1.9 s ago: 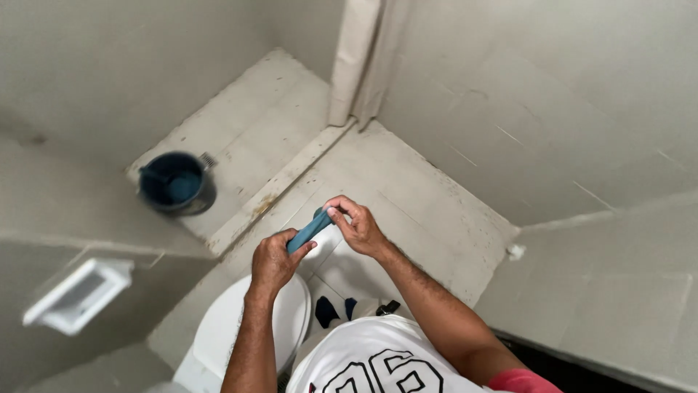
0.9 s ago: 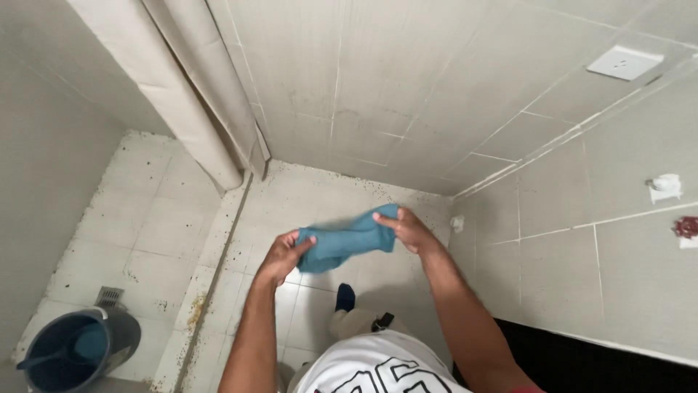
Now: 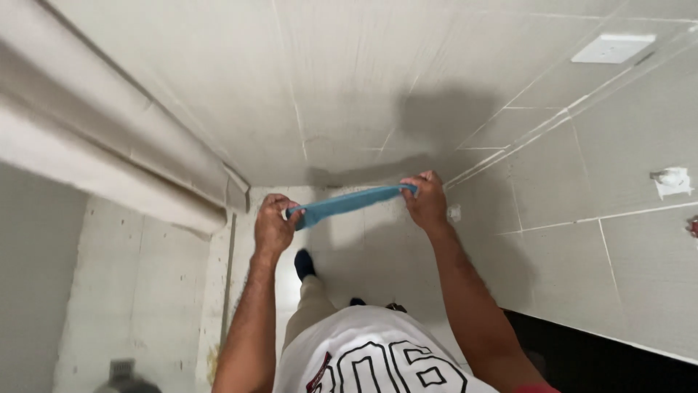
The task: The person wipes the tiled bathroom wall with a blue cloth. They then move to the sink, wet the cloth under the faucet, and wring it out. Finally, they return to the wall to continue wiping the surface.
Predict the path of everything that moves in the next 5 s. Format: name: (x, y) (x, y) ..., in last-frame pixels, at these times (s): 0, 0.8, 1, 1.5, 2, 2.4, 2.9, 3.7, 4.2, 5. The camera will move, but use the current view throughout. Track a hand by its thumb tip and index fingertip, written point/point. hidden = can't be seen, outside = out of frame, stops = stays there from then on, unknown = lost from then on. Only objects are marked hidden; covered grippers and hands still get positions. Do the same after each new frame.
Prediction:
blue cloth: (349, 203) (310, 14) (320, 31) (329, 93) (317, 105) (308, 89) (292, 112) (248, 114) (270, 114) (278, 130)
left hand: (300, 211)/(297, 207) outside/(217, 6) (244, 17)/(240, 32) (277, 81)/(284, 86) (229, 64)/(264, 94) (191, 56)/(246, 86) (182, 85)/(233, 101) (123, 94)/(177, 104) (173, 94)/(216, 86) (196, 125)/(237, 121)
right hand: (404, 189)/(403, 185) (386, 9)/(401, 11) (390, 27)/(401, 36) (375, 97)/(372, 99) (364, 116)/(370, 118) (364, 69)/(366, 98) (369, 111)/(344, 123) (325, 105)/(301, 125) (351, 110)/(325, 124) (353, 132)/(325, 124)

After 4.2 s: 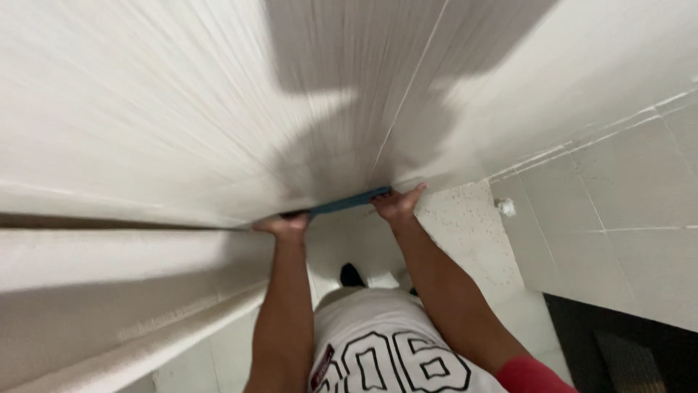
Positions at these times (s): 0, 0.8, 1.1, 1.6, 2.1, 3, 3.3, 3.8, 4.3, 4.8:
blue cloth: (340, 204) (341, 207) (373, 200) (300, 220) (342, 207) (308, 218) (325, 213) (406, 187) (419, 185) (466, 164)
left hand: (243, 222)/(272, 187) (255, 224)/(292, 203) (283, 222)/(310, 202) (201, 261)/(228, 226) (250, 235)/(279, 221) (214, 262)/(236, 221) (234, 244)/(261, 220) (316, 203)/(342, 195) (328, 204)/(351, 181) (370, 176)/(390, 165)
right hand: (429, 180)/(391, 190) (425, 192)/(390, 188) (458, 191)/(425, 188) (380, 190)/(342, 194) (432, 186)/(392, 181) (385, 187)/(346, 193) (409, 183)/(369, 183) (504, 172)/(459, 173) (511, 155)/(465, 167) (578, 132)/(517, 145)

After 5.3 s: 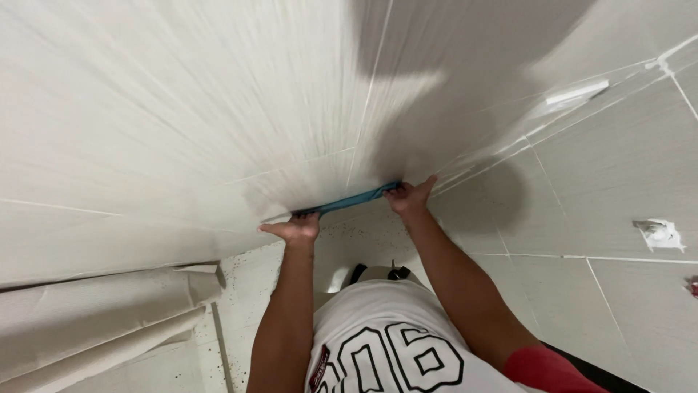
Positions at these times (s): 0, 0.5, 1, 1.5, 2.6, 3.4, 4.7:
blue cloth: (349, 201) (297, 217) (345, 197) (336, 209) (315, 207) (205, 246) (157, 258)
left hand: (255, 222)/(292, 209) (186, 246)/(226, 218) (242, 227)/(277, 209) (243, 242)/(279, 221) (215, 223)/(264, 221) (76, 288)/(145, 257) (20, 311)/(76, 275)
right hand: (435, 174)/(405, 184) (381, 181)/(351, 193) (443, 171)/(404, 171) (420, 181)/(393, 192) (407, 186)/(381, 191) (296, 210)/(278, 224) (252, 220)/(242, 231)

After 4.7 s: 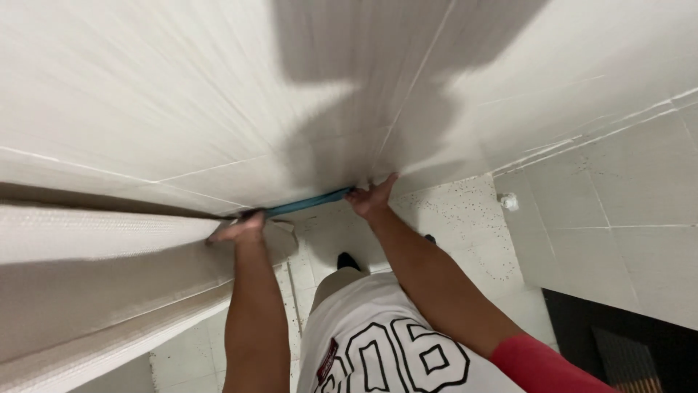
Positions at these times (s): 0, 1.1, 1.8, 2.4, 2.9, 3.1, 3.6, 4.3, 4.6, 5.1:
blue cloth: (305, 203) (277, 208) (327, 193) (382, 178) (424, 170) (437, 173) (463, 161) (479, 156) (484, 147) (461, 151)
left hand: (202, 240)/(229, 215) (225, 224)/(255, 206) (279, 197)/(318, 182) (373, 174)/(374, 179) (426, 170)/(434, 165) (445, 163)/(456, 156) (438, 157)/(458, 146) (412, 167)/(424, 156) (412, 161)/(421, 149) (401, 158)/(401, 158)
right hand: (399, 171)/(372, 185) (400, 186)/(392, 197) (376, 186)/(377, 187) (383, 187)/(387, 184) (426, 189)/(424, 162) (441, 181)/(436, 158) (481, 148)/(479, 143) (539, 127)/(543, 121) (543, 116)/(558, 119) (519, 129)/(536, 147)

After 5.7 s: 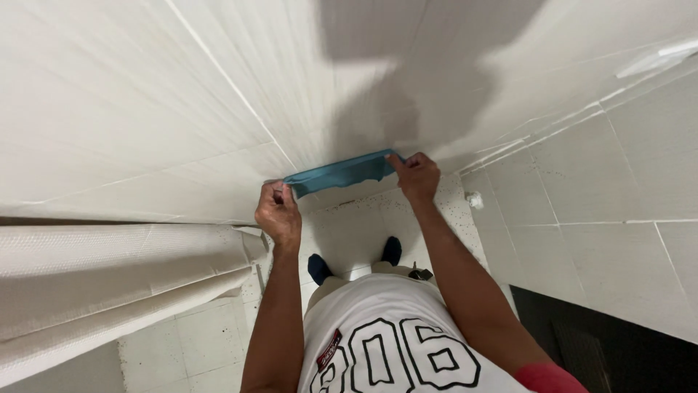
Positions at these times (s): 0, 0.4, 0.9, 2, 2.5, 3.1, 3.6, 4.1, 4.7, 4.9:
blue cloth: (341, 172) (321, 180) (320, 180) (295, 199) (241, 212) (310, 196) (370, 161) (462, 101) (457, 134) (457, 140)
left hand: (284, 183)/(284, 189) (269, 191)/(264, 197) (254, 184)/(272, 189) (196, 218)/(243, 211) (151, 234)/(183, 224) (210, 213)/(253, 206) (235, 179)/(299, 165) (227, 170)/(335, 115) (320, 170)/(381, 143) (341, 165)/(389, 149)
right hand: (391, 157)/(404, 169) (363, 165)/(375, 179) (359, 167)/(369, 171) (332, 186)/(336, 183) (279, 203)/(286, 198) (344, 179)/(347, 179) (430, 146)/(437, 148) (560, 55)/(582, 61) (517, 106)/(526, 111) (511, 116)/(519, 120)

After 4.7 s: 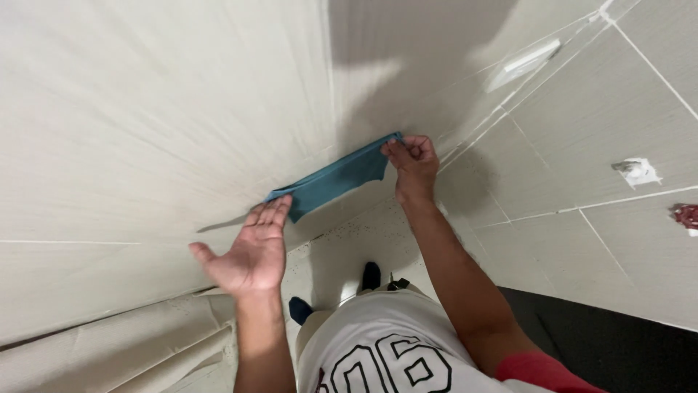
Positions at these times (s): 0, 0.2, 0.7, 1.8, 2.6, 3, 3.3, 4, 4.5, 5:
blue cloth: (336, 179) (353, 177) (364, 186) (428, 128) (455, 125) (476, 111) (459, 124) (453, 137) (398, 170) (449, 137)
left hand: (194, 251)/(264, 204) (233, 232)/(290, 200) (262, 217)/(307, 204) (285, 176)/(357, 145) (358, 153)/(397, 147) (378, 145)/(414, 140) (376, 154)/(410, 145) (413, 158)/(411, 153) (334, 199)/(345, 201) (370, 169)/(389, 171)
right hand: (392, 138)/(403, 141) (402, 143)/(412, 144) (401, 159)/(407, 158) (491, 81)/(499, 87) (501, 99)/(509, 101) (521, 80)/(507, 90) (514, 82)/(476, 95) (503, 97)/(471, 111) (439, 141)/(413, 142) (493, 105)/(476, 121)

